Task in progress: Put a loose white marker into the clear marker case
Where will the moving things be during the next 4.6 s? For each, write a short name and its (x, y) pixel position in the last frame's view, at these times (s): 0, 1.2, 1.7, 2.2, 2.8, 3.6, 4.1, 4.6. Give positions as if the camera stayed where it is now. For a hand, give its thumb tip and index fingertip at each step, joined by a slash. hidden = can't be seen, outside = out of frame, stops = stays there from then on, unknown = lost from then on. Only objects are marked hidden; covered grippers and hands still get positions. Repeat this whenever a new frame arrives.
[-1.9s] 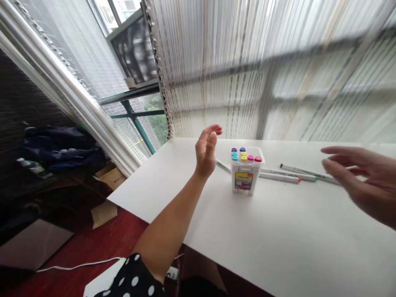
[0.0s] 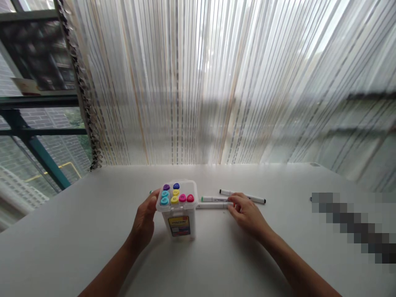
left hand: (155, 197)/(168, 190) (156, 198)/(167, 205) (156, 198)/(171, 193) stops

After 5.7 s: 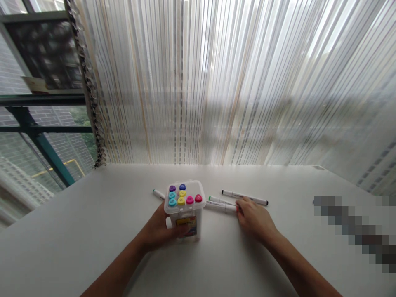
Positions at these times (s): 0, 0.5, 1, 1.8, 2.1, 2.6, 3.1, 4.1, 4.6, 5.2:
white marker with green caps: (226, 203) (200, 156) (180, 202) stops
white marker with orange caps: (222, 207) (222, 207) (222, 207) (209, 239) (225, 199) (226, 185) (224, 214) (190, 172) (200, 167) (210, 166)
left hand: (187, 226)/(186, 202) (189, 226)/(188, 197) (189, 230)/(188, 198) (190, 230)/(189, 199) (189, 230)/(189, 198) (189, 229)/(188, 198) (189, 229)/(188, 199) (188, 230)/(179, 186) (188, 226)/(184, 195) (189, 225)/(185, 196)
right hand: (240, 210)/(236, 208) (195, 168)/(201, 172) (184, 178)/(185, 179) (210, 243)/(213, 242) (232, 209)/(234, 215) (246, 180)/(247, 181) (243, 205)/(243, 204) (205, 180)/(205, 176) (221, 172)/(219, 170) (221, 142)/(229, 151)

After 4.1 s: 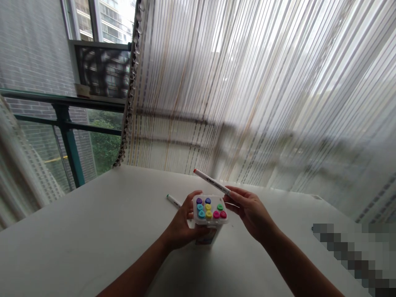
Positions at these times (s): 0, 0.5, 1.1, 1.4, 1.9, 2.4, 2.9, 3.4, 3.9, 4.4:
white marker with orange caps: (214, 183) (224, 180) (238, 180) (222, 182) (211, 193) (212, 200) stops
left hand: (211, 230)/(201, 193) (210, 227)/(205, 201) (210, 227)/(206, 203) (210, 226)/(205, 203) (211, 227)/(206, 204) (213, 229)/(207, 206) (213, 228)/(207, 206) (211, 227)/(206, 204) stops
right hand: (228, 191)/(225, 188) (242, 186)/(238, 184) (250, 164)/(253, 171) (226, 164)/(233, 176) (210, 187)/(210, 188) (211, 194)/(210, 198) (211, 195)/(210, 198) (210, 195)/(209, 197) (213, 192)/(212, 198) unknown

